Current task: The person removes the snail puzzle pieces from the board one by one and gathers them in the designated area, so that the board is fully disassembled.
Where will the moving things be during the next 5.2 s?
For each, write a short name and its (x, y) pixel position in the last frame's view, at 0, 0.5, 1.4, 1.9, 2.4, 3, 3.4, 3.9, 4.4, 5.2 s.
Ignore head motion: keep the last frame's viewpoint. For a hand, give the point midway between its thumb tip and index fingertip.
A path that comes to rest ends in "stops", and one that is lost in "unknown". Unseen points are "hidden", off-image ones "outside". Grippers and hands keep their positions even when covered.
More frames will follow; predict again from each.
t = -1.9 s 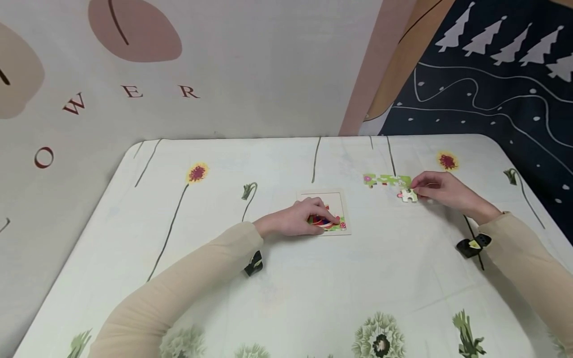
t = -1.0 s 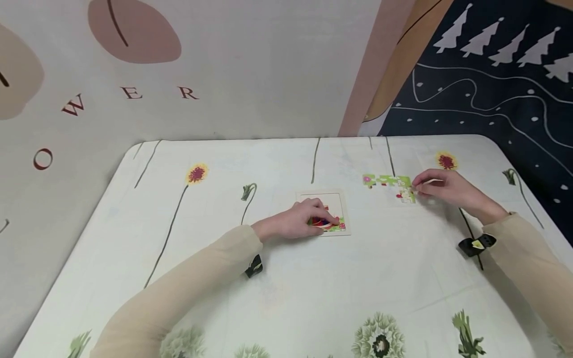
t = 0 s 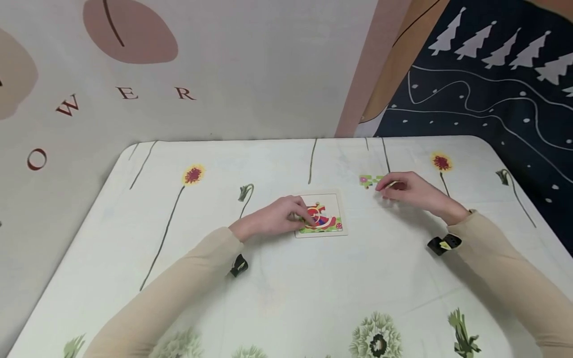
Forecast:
red and yellow shell swirl puzzle piece: (319, 211) (319, 211) (319, 211) (320, 211) (320, 211) (320, 209) (324, 206) (338, 206) (353, 204) (379, 192)
right hand: (372, 191) (353, 198) (317, 204) (314, 207) (314, 205) (316, 203) (321, 201) (334, 200) (350, 196) (376, 184)

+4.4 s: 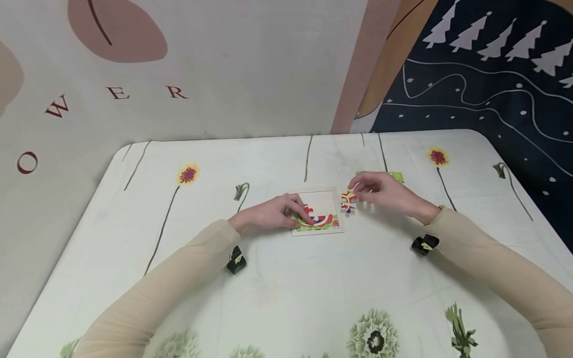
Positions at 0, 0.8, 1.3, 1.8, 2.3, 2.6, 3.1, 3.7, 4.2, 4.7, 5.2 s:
red and yellow shell swirl puzzle piece: (348, 202) (375, 189) (382, 189) stops
right hand: (346, 193) (372, 180) (378, 180) (378, 181) (379, 182) (379, 182) (374, 179) (347, 181) (330, 185) (316, 197) (304, 206)

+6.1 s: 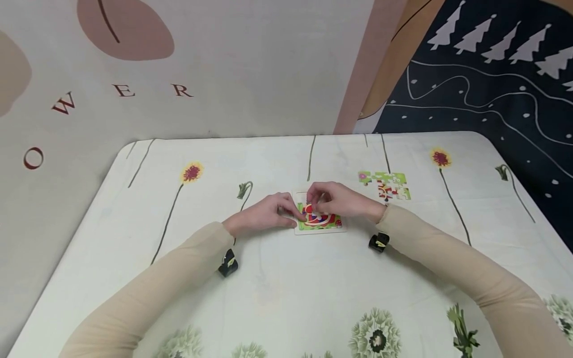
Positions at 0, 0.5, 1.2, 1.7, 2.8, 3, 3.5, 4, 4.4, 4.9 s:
green puzzle piece with red snail head: (307, 209) (307, 209) (318, 207) (329, 205) (363, 190) (367, 189) stops
right hand: (305, 205) (303, 204) (315, 202) (326, 199) (359, 184) (362, 184) stops

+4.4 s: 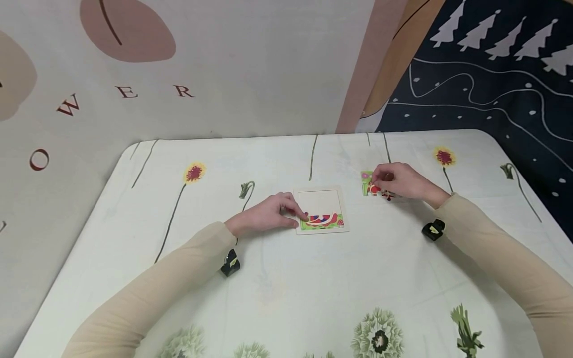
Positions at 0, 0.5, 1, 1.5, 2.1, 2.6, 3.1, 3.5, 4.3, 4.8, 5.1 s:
corner puzzle piece with snail tail and pink flower: (338, 220) (338, 220) (338, 220) (338, 220) (338, 220) (338, 220) (338, 220) (337, 220) (337, 218) (350, 217) (362, 213)
left hand: (294, 224) (294, 223) (294, 223) (304, 222) (310, 216) stops
right hand: (366, 184) (366, 185) (362, 186) (351, 192) (343, 199) (334, 207) (331, 213) (333, 212) (331, 213) (344, 209) (357, 207)

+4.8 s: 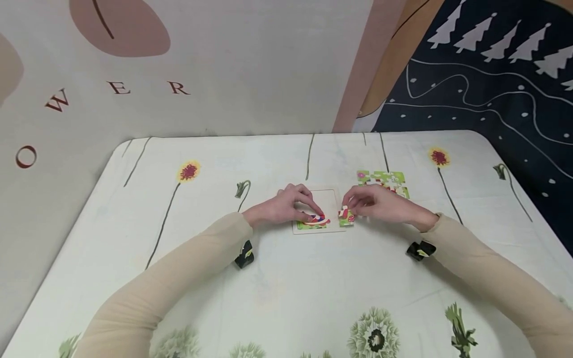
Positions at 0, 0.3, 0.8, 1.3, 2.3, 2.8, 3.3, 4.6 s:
corner puzzle piece with snail tail and pink flower: (346, 217) (358, 213) (374, 212) (391, 207) (407, 206) (405, 206) (406, 206) hidden
right hand: (341, 209) (354, 206) (369, 206) (387, 200) (402, 198) (401, 197) (401, 197) (344, 203)

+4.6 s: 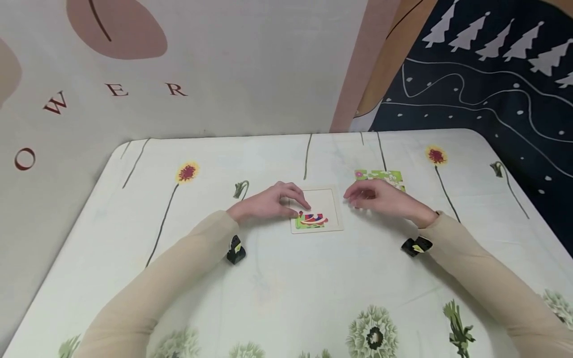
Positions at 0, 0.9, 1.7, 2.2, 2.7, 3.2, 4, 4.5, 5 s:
puzzle piece with striped shell and green edge: (316, 220) (316, 220) (317, 220) (316, 220) (320, 219) (332, 217) (359, 207) (374, 203) (384, 204)
right hand: (342, 202) (320, 213) (317, 216) (316, 216) (319, 213) (331, 212) (359, 202) (373, 197) (382, 198)

